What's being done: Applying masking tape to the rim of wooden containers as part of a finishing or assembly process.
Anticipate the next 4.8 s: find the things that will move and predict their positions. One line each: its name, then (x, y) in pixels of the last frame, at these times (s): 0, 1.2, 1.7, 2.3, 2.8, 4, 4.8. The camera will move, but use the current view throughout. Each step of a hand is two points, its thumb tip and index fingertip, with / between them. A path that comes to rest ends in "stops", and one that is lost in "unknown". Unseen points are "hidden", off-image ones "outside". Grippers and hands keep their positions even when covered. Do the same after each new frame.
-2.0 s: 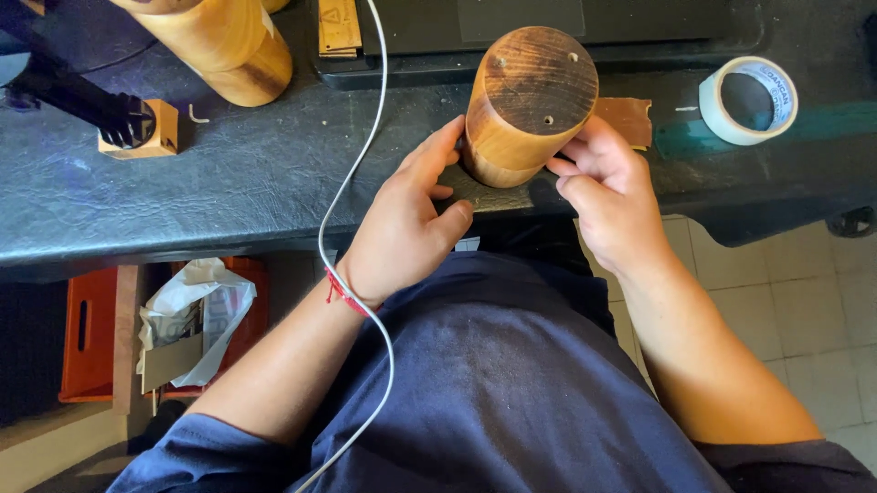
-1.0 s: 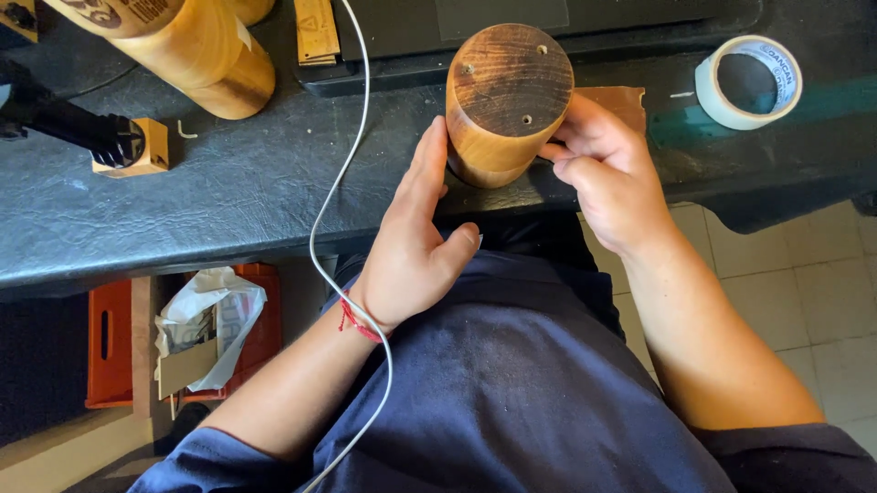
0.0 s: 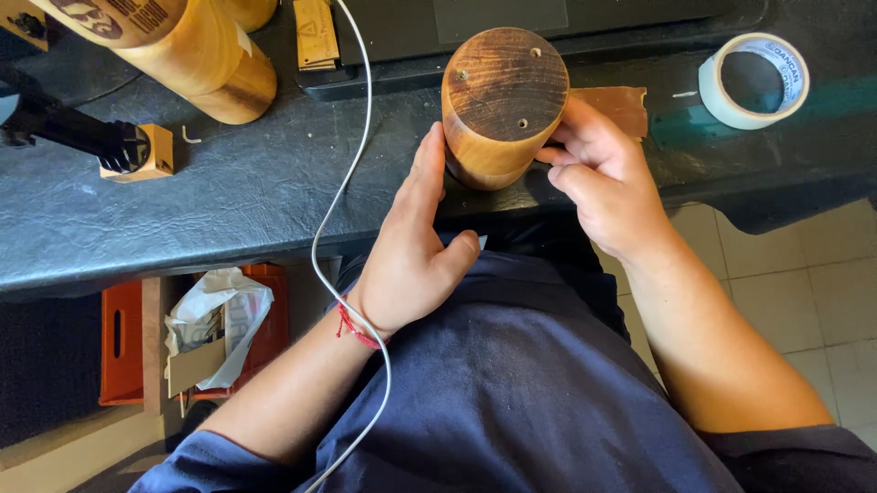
left hand: (462, 238)/(436, 133) (465, 169)/(456, 105) (464, 173)/(457, 100) (460, 186)/(453, 52) (429, 158)/(469, 37) (421, 171)/(450, 34) (398, 230)/(423, 104)
right hand: (549, 174)/(537, 96) (532, 163)/(525, 100) (533, 165)/(524, 97) (545, 169)/(548, 88) (500, 270)/(504, 196) (489, 282)/(507, 185) (528, 248)/(532, 172)

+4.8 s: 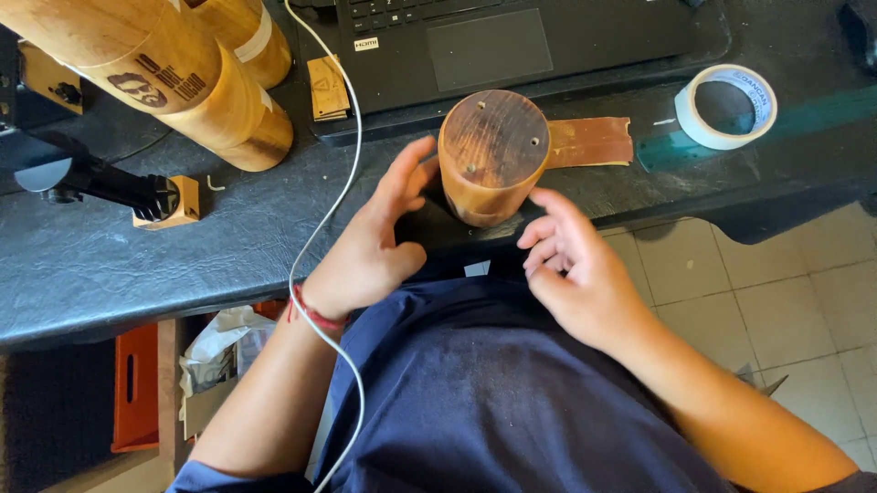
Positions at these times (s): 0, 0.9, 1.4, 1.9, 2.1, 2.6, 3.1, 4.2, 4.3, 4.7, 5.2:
left hand: (412, 259)/(431, 144) (439, 340)/(484, 268) (432, 334)/(471, 255) (437, 335)/(473, 256) (441, 339)/(480, 260) (460, 351)/(505, 270) (459, 349)/(496, 266) (455, 348)/(492, 264) (459, 348)/(495, 265) (473, 353)/(515, 271) (462, 346)/(509, 302)
right hand: (533, 269)/(532, 198) (524, 153)/(505, 149) (530, 180)/(507, 156) (535, 177)/(502, 151) (532, 162)/(502, 149) (489, 111)/(486, 132) (485, 128)/(487, 138) (484, 129)/(477, 141) (487, 129)/(479, 139) (484, 133)/(471, 134) (628, 103)/(606, 65)

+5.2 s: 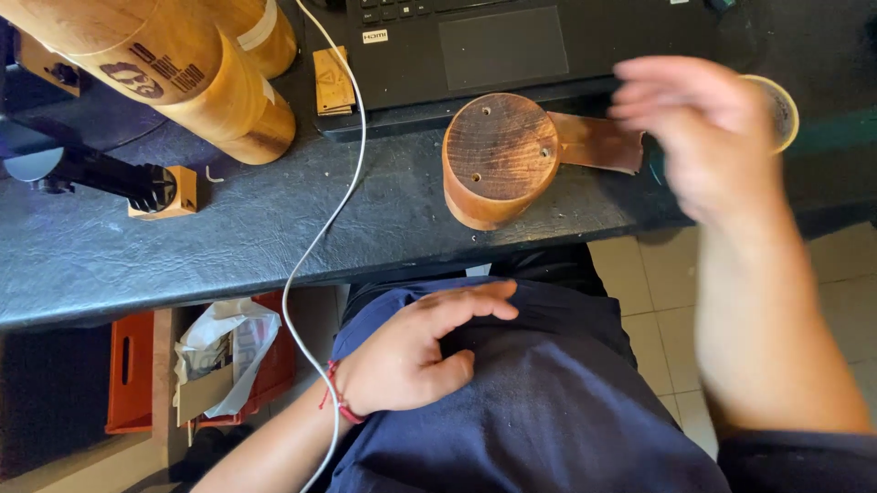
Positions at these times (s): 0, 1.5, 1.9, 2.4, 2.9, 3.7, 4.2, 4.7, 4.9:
roll of white masking tape: (770, 112) (583, 294) (567, 302) (559, 320) (595, 300) (743, 125) stops
strip of white masking tape: hidden hidden hidden hidden hidden (441, 245) (444, 213) (447, 222) (447, 208)
left hand: (461, 356)/(512, 315) (486, 319)/(475, 255) (526, 322)/(505, 315) (527, 349)/(516, 342) (531, 406)/(543, 410) (407, 225)/(404, 224) (420, 179)/(425, 176) (421, 192)/(433, 195) (426, 185)/(435, 185)
right hand: (646, 110)/(626, 69) (570, 317)/(561, 302) (536, 321)/(554, 282) (537, 343)/(544, 296) (603, 297)/(607, 270) (538, 294)/(561, 252) (466, 262)/(472, 276) (456, 268)/(487, 265) (464, 251)/(473, 274)

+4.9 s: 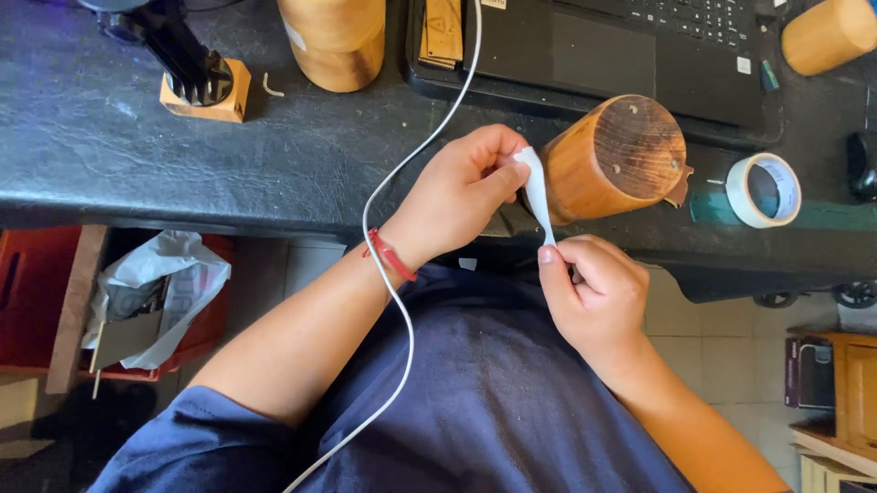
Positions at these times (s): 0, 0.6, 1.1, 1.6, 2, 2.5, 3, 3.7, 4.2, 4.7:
left hand: (523, 166)/(529, 169) (529, 138)/(535, 144) (534, 143)/(539, 145) (523, 137)/(528, 144) (530, 139)/(535, 145) (532, 143)/(536, 138) (541, 169)/(546, 139) (549, 202)/(550, 143) (582, 239)/(596, 111) (591, 233)/(600, 117)
right hand: (547, 240)/(548, 265) (552, 230)/(560, 254) (557, 229)/(563, 251) (537, 234)/(547, 254) (538, 236)/(551, 256) (546, 238)/(556, 258) (557, 232)/(568, 254) (579, 218)/(584, 241) (583, 220)/(587, 236) (583, 215)/(588, 234)

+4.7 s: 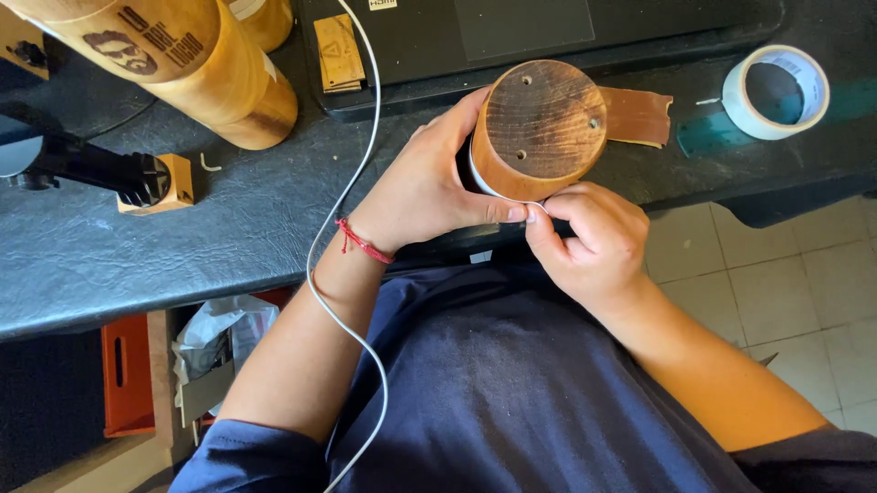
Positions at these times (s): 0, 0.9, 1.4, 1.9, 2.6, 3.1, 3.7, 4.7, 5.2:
strip of white masking tape: (488, 189) (485, 186) (478, 180) (482, 187) (480, 182) (486, 183) (535, 199) (534, 199) (515, 202)
left hand: (530, 220)/(513, 89) (529, 219)/(509, 91) (512, 217)/(510, 91) (469, 148)/(478, 109) (516, 208)/(483, 110) (515, 211)/(498, 103) (511, 206)/(492, 119) (494, 192)/(482, 168) (504, 199)/(483, 131)
right hand: (531, 196)/(543, 215) (557, 194)/(567, 200) (517, 210)/(549, 133) (524, 207)/(548, 129) (521, 206)/(536, 141) (513, 210)/(532, 125) (574, 185)/(568, 92) (568, 162)/(551, 112) (557, 162)/(548, 116)

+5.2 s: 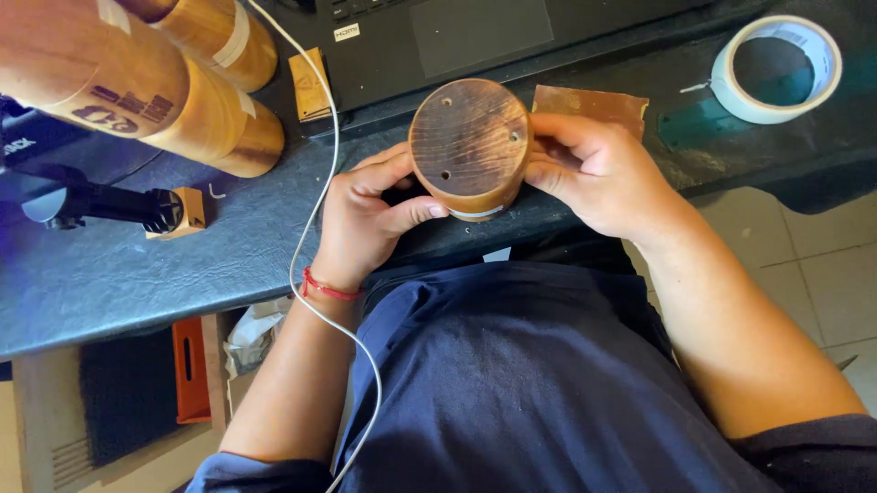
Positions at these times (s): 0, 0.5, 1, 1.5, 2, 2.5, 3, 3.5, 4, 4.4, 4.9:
roll of white masking tape: (776, 70) (776, 70) (776, 70) (776, 70) (777, 71) (689, 230) (638, 275) (640, 293) (634, 269) (861, 11) (857, 57)
strip of white masking tape: hidden hidden hidden hidden hidden hidden (536, 295) (577, 325) (596, 299) (523, 272) (535, 322)
left hand: (466, 211)/(441, 146) (453, 200)/(433, 143) (452, 200)/(435, 143) (453, 199)/(434, 143) (418, 223)/(401, 166) (551, 326)/(557, 246) (478, 299)/(478, 298) (584, 342)/(543, 331) (596, 327)/(584, 292) (537, 284)/(517, 193) (528, 325)/(516, 317)
right hand: (519, 171)/(510, 125) (518, 171)/(512, 125) (519, 169)/(512, 123) (521, 166)/(513, 128) (785, 110)/(790, 44) (736, 291)/(726, 278) (631, 319)/(620, 266) (597, 324)/(601, 324) (612, 285)/(619, 274) (825, 4)/(864, 37) (528, 334)/(530, 302)

